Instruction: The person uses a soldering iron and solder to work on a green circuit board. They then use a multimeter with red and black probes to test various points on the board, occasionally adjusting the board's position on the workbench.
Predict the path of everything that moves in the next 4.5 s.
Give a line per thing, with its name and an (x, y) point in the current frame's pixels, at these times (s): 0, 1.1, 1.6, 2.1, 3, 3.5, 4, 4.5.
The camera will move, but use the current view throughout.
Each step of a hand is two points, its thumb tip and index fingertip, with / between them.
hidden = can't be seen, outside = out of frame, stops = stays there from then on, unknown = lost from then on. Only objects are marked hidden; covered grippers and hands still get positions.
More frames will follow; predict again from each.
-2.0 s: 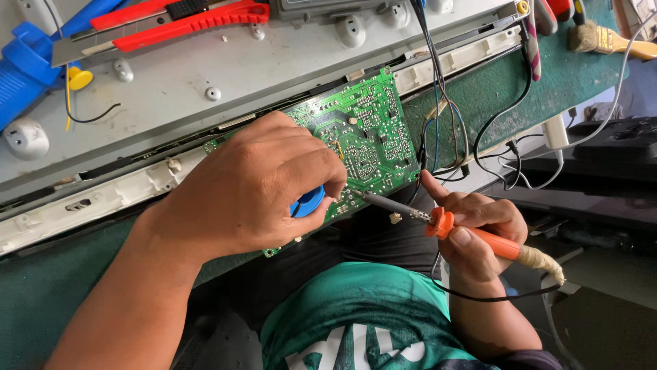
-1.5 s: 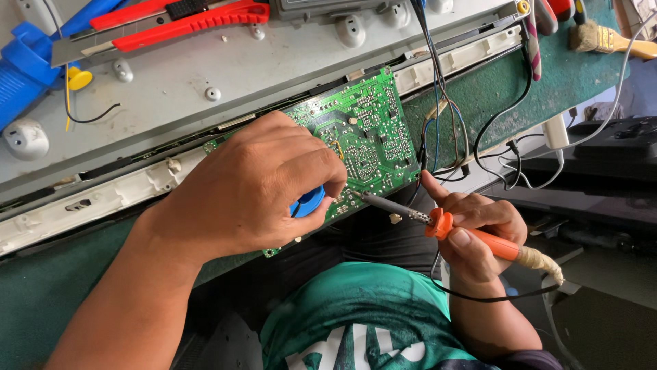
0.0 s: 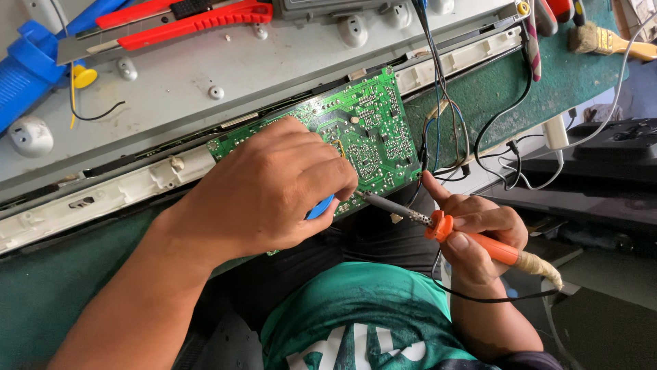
orange-handled soldering iron: (443, 227) (443, 228) (444, 228) (444, 229) (503, 348) (448, 302) (489, 249) (454, 232)
blue spool of solder wire: (319, 208) (325, 211) (322, 208) (321, 206) (386, 367) (387, 354) (326, 324) (314, 291)
left hand: (331, 187)/(334, 195) (334, 188)/(341, 196) (338, 191)/(343, 193) (337, 187)/(342, 191) outside/(408, 358) (413, 361)/(392, 337) (371, 312)/(359, 308) (332, 251)/(323, 270)
right hand: (452, 237)/(460, 230) (454, 239)/(460, 232) (454, 239)/(460, 232) (455, 243)/(460, 233) outside (446, 326)/(432, 305) (463, 275)/(489, 281) (466, 253)/(474, 234)

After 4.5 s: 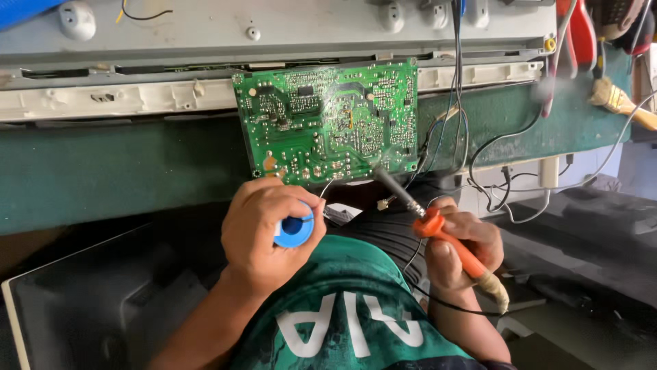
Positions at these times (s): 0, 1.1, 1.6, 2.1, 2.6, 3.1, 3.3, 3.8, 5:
orange-handled soldering iron: (432, 225) (420, 223) stops
blue spool of solder wire: (294, 228) (305, 223) (309, 219) (313, 217) (317, 215) (321, 213) (320, 213) (318, 213) (314, 211)
left hand: (320, 199)/(307, 212) (329, 192)/(316, 213) (331, 189)/(319, 210) (333, 184)/(322, 205) (334, 179)/(326, 202) (333, 177)/(328, 200) (333, 176)/(326, 199) (331, 179)/(325, 203) (337, 183)/(323, 198)
right hand: (438, 246)/(450, 232) (428, 241)/(432, 227) (424, 240)/(429, 226) (427, 242)/(431, 226) (425, 243)/(430, 227) (425, 242)/(429, 226) (426, 241)/(429, 226) (427, 240)/(430, 225) (427, 245)/(438, 234)

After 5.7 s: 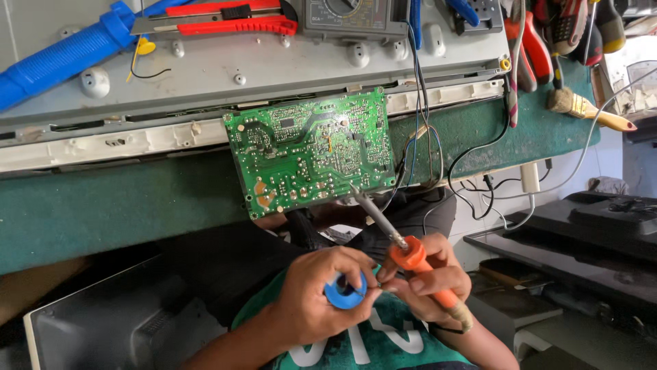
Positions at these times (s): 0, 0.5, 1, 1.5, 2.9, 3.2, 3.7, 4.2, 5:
orange-handled soldering iron: (411, 256) (416, 256) (447, 244) (403, 241) (395, 240) stops
blue spool of solder wire: (345, 289) (336, 279) (276, 239) (292, 235) (299, 232) (303, 229) (305, 227) stops
left hand: (379, 292)/(357, 283) (369, 292)/(355, 274) (303, 218)/(283, 230) (313, 210)/(297, 224) (313, 202)/(305, 219) (316, 198)/(308, 215) (318, 197)/(310, 215) stops
right hand: (389, 284)/(419, 289) (393, 279)/(419, 285) (460, 273)/(473, 254) (416, 258)/(416, 245) (404, 258)/(404, 244) stops

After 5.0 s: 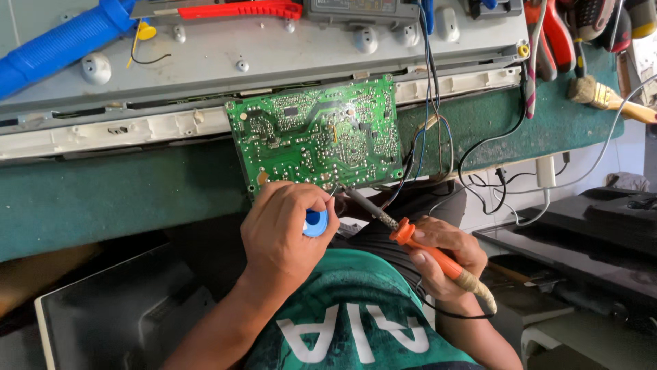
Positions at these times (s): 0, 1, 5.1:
orange-handled soldering iron: (406, 233) (405, 238) outside
right hand: (416, 252)/(416, 237) (414, 258)/(413, 242) outside

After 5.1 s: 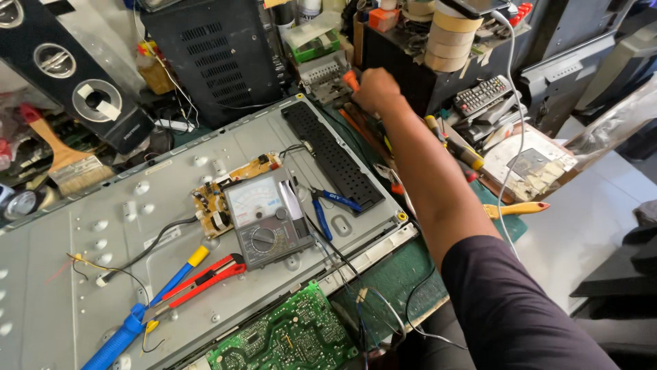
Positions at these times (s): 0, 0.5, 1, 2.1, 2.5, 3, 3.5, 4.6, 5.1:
red multimeter probe: hidden hidden hidden hidden outside (367, 346) outside outside outside
right hand: (357, 95)/(368, 91) (347, 102)/(363, 97) (420, 298)/(434, 304) outside outside (377, 346)/(362, 344) outside outside outside

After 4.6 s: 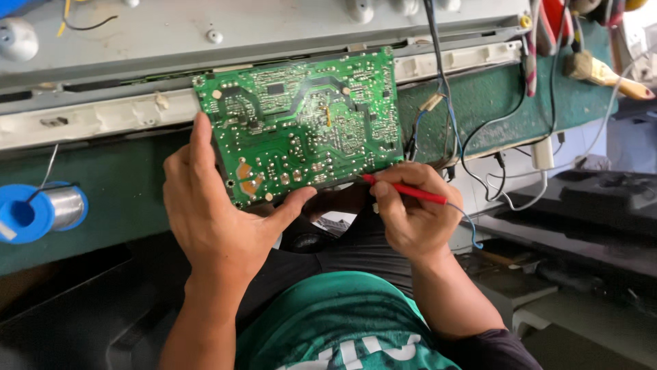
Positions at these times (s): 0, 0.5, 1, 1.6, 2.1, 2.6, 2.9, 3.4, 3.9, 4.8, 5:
red multimeter probe: (407, 190) (407, 187) (389, 193) (392, 189) (388, 189) (389, 187) (388, 185) (389, 183) (387, 182) (381, 180) (389, 178)
left hand: (312, 185)/(200, 120) (315, 186)/(199, 124) (314, 190)/(198, 131) (313, 189)/(198, 135) stops
right hand: (381, 183)/(380, 183) (382, 176)/(379, 178) (369, 181)/(365, 181) (368, 180)/(364, 179) (370, 177)/(367, 174) (364, 177)/(363, 175) (365, 173)/(364, 172) (366, 173)/(364, 169) (366, 173)/(363, 169) (361, 167)/(358, 165) (368, 166)/(364, 163)

